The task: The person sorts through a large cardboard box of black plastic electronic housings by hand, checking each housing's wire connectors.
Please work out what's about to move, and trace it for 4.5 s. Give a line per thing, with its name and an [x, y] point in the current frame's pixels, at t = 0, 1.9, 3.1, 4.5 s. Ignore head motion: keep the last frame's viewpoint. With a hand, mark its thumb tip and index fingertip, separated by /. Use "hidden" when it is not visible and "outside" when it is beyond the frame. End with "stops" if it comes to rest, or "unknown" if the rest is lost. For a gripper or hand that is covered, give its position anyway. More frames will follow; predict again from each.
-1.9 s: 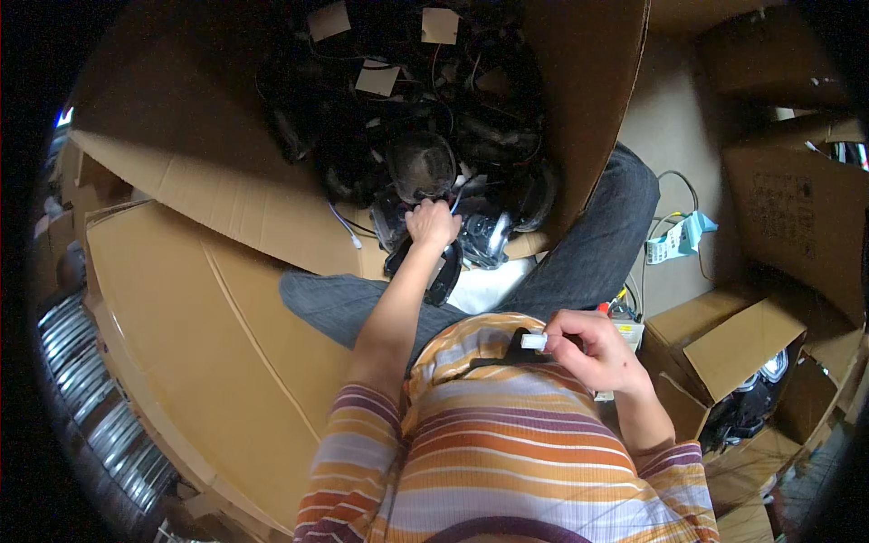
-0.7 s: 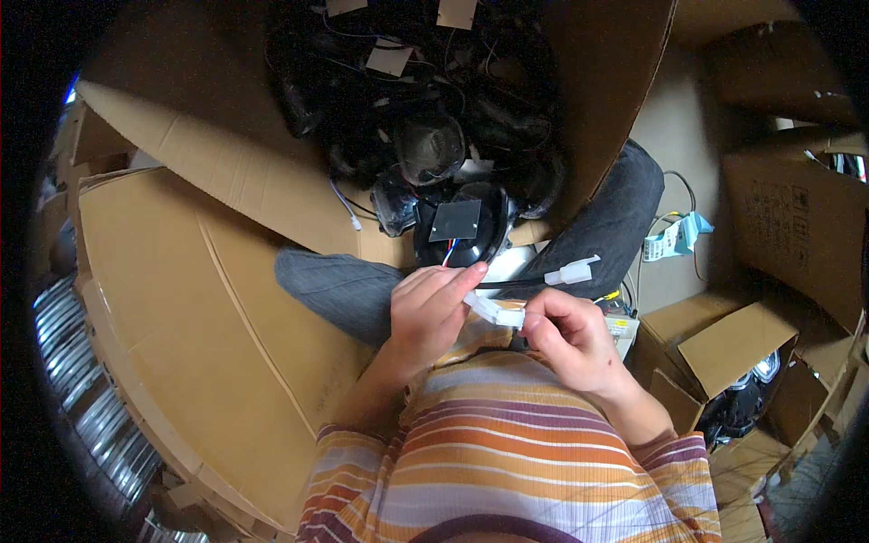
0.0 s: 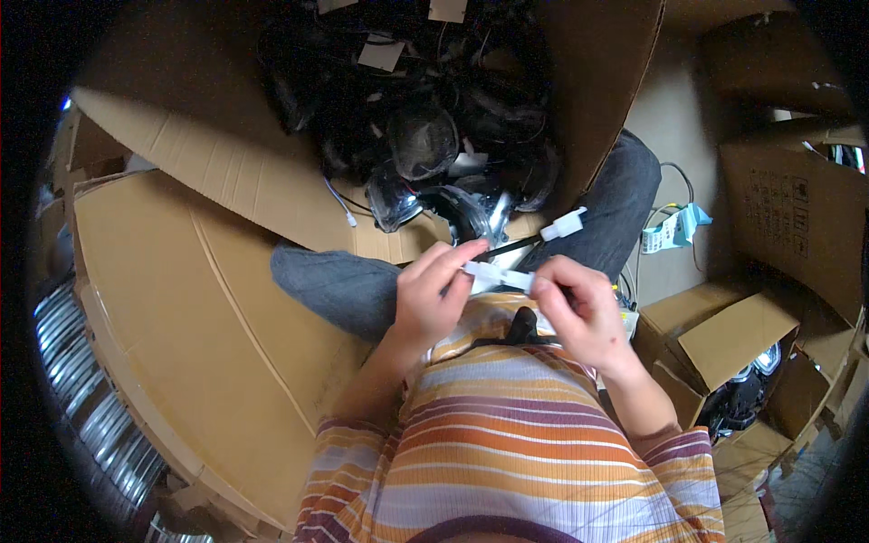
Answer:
white test plug with wires: [517, 281] [593, 322] [543, 320] [534, 332]
black plastic lamp housing: [455, 217] [86, 385] hidden hidden
black plastic lamp housing: [486, 201] [486, 201] [451, 183] [397, 195]
right hand: [537, 286]/[537, 292] [609, 322]/[602, 331] [559, 326]/[554, 333] [550, 335]/[548, 340]

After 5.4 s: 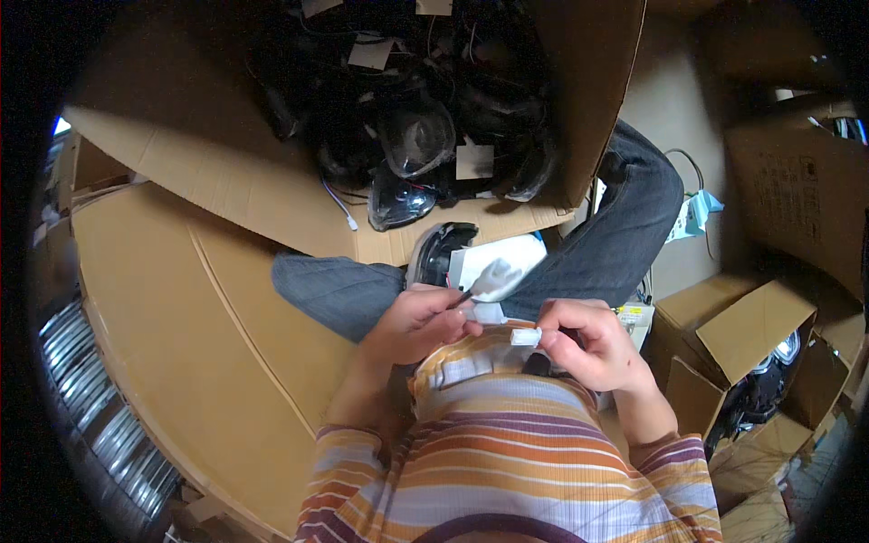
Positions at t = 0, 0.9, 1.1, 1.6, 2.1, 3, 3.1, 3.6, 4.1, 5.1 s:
white test plug with wires: [525, 337] [516, 340] [517, 326] [562, 332] [547, 337] [563, 340] [610, 320] [569, 361] [583, 340] [570, 332]
black plastic lamp housing: [440, 257] [460, 260] [477, 258] [439, 252] [411, 276] [442, 267] [428, 294] [123, 417] hidden hidden
black plastic lamp housing: [530, 168] [530, 168] [530, 168] [530, 168] [530, 168] [530, 168] [530, 168] [530, 168] [530, 168] [454, 229]
left hand: [461, 312]/[471, 319] [479, 329]/[481, 331] [481, 318]/[488, 314] [466, 323]/[484, 292] [451, 333]/[454, 324] [442, 370]/[447, 360] [332, 434]/[334, 403] [105, 423]/[100, 418] [558, 174]/[541, 149] [435, 253]/[453, 240]
right hand: [545, 339]/[544, 341] [539, 349]/[542, 348] [545, 334]/[545, 335] [579, 344]/[560, 334] [573, 335]/[571, 329] [589, 334]/[592, 329] [621, 320]/[621, 315] [591, 357]/[586, 351] [608, 341]/[604, 333] [591, 333]/[588, 326]

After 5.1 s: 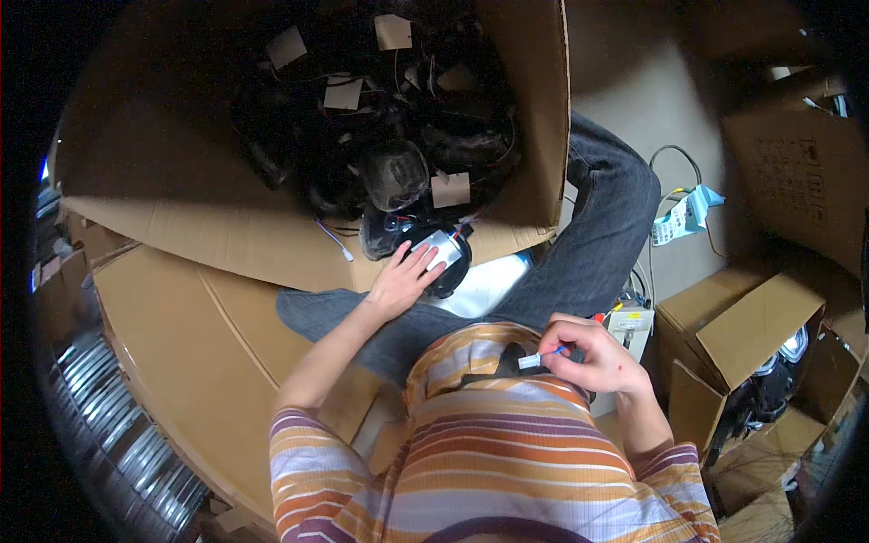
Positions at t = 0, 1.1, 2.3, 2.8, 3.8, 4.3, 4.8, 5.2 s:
white test plug with wires: [530, 361] [487, 373] [491, 328] [522, 357] [529, 334] [560, 327] [521, 357] [528, 355]
black plastic lamp housing: [437, 258] [429, 261] [427, 279] [434, 277] [412, 268] hidden hidden hidden
left hand: [422, 281]/[438, 268] [440, 304]/[442, 272] [463, 332]/[469, 306] [457, 348]/[465, 321] [451, 337]/[466, 332] unknown
right hand: [550, 362]/[548, 356] [509, 374]/[510, 366] [511, 327]/[514, 329] [538, 356]/[538, 354] [543, 335]/[541, 338] [574, 328]/[572, 329] [536, 356]/[533, 359] [540, 356]/[540, 359]

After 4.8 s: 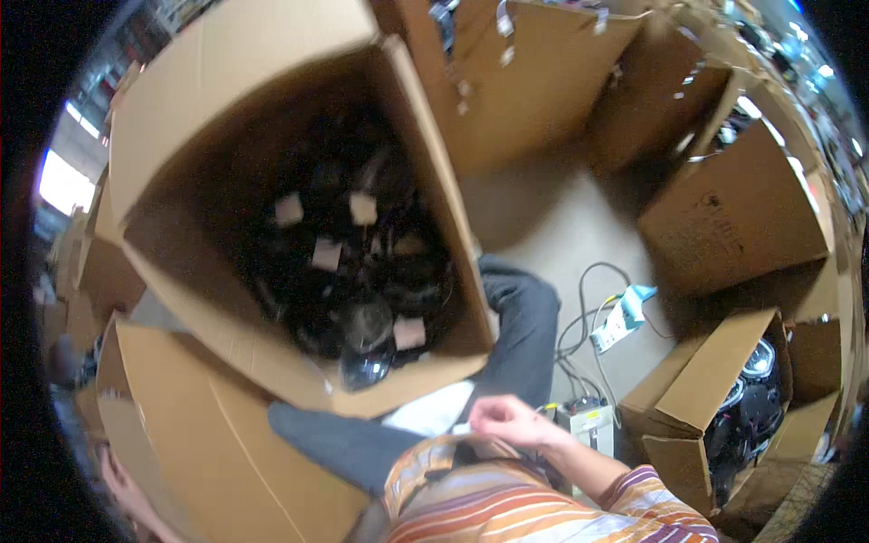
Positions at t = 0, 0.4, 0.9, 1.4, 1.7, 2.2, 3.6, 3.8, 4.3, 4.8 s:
white test plug with wires: [462, 429] [469, 430] [466, 411] [457, 426] [447, 438] [450, 430] [466, 426] [458, 427] [454, 427] [461, 418]
black plastic lamp housing: [410, 341] [410, 341] [399, 347] [411, 368] [401, 381] [392, 378] [391, 383] [388, 383] [391, 386] [384, 383]
left hand: [113, 460]/[104, 449] [418, 350]/[415, 344] [427, 328]/[426, 324] [405, 383]/[402, 380] [401, 391]/[413, 386] [405, 418]/[417, 404] [406, 436]/[411, 422] [404, 442]/[407, 430] [402, 443]/[406, 433] [397, 441]/[403, 429]
right hand: [472, 426]/[472, 431] [478, 429]/[480, 433] [475, 411]/[476, 413] [468, 426]/[469, 427] [454, 437]/[458, 440] [459, 428]/[459, 428] [473, 424]/[473, 426] [468, 424]/[468, 428] [465, 424]/[469, 430] [474, 417]/[477, 421]

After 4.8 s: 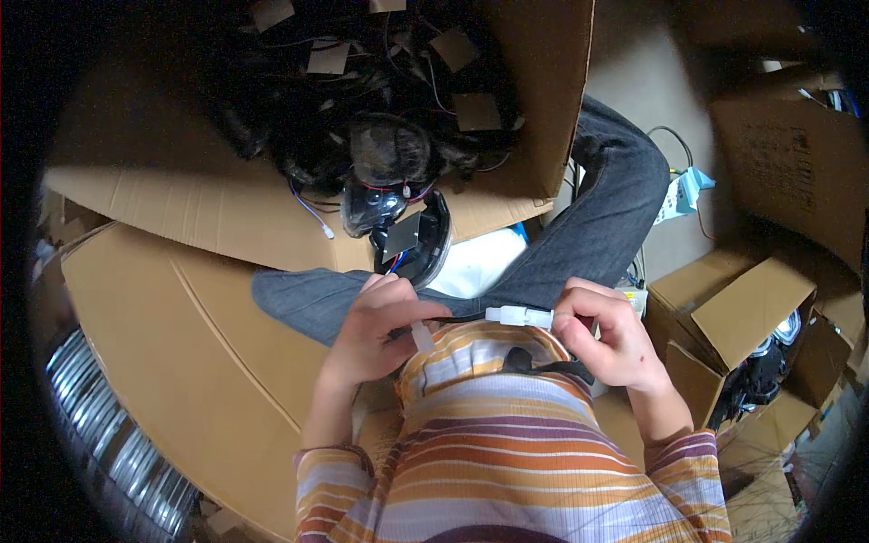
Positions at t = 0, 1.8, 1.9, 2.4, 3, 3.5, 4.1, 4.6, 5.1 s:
white test plug with wires: [539, 319] [530, 338] [538, 329] [533, 315] [510, 339] [512, 343] [507, 315] [537, 324] [547, 332]
black plastic lamp housing: hidden [458, 157] [458, 157] [461, 148] [434, 257] [444, 280] [448, 260] [422, 231] [442, 259]
left hand: [428, 332]/[440, 316] [412, 190]/[402, 189] [448, 124]/[446, 146] [450, 112]/[445, 124] [441, 269]/[457, 268] [455, 326]/[465, 324] [462, 311]/[471, 308] [439, 292]/[456, 277] [442, 319]/[448, 316]
right hand: [561, 323]/[562, 327] [553, 333]/[551, 345] [554, 331]/[553, 343] [551, 308]/[550, 326] [528, 340]/[530, 344] [534, 344]/[538, 346] [529, 319]/[534, 320] [556, 332]/[548, 328] [567, 329]/[562, 322]

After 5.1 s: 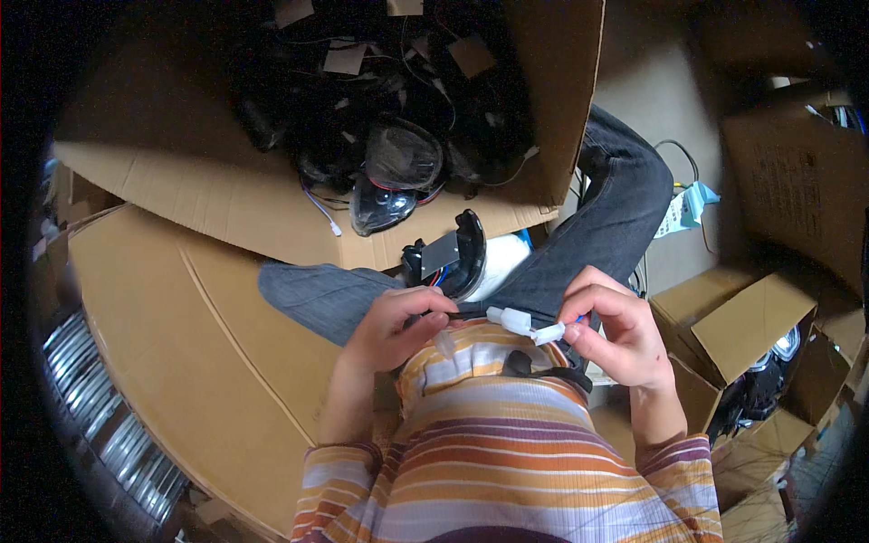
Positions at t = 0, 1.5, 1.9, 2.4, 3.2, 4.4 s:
white test plug with wires: [547, 334] [624, 442] [622, 413] [599, 379] [578, 356] [481, 362]
black plastic lamp housing: [403, 155] [403, 155] [407, 164] [388, 214] [400, 198] [431, 279]
left hand: [445, 317]/[451, 314] [108, 368]/[101, 356] [432, 139]/[427, 131] [398, 253]/[390, 247] [423, 231]/[423, 227] [471, 377]/[459, 366]
right hand: [566, 331]/[562, 324] [703, 486]/[676, 499] [738, 456]/[713, 474] [725, 423]/[691, 447] [586, 359]/[575, 352] [505, 358]/[507, 349]

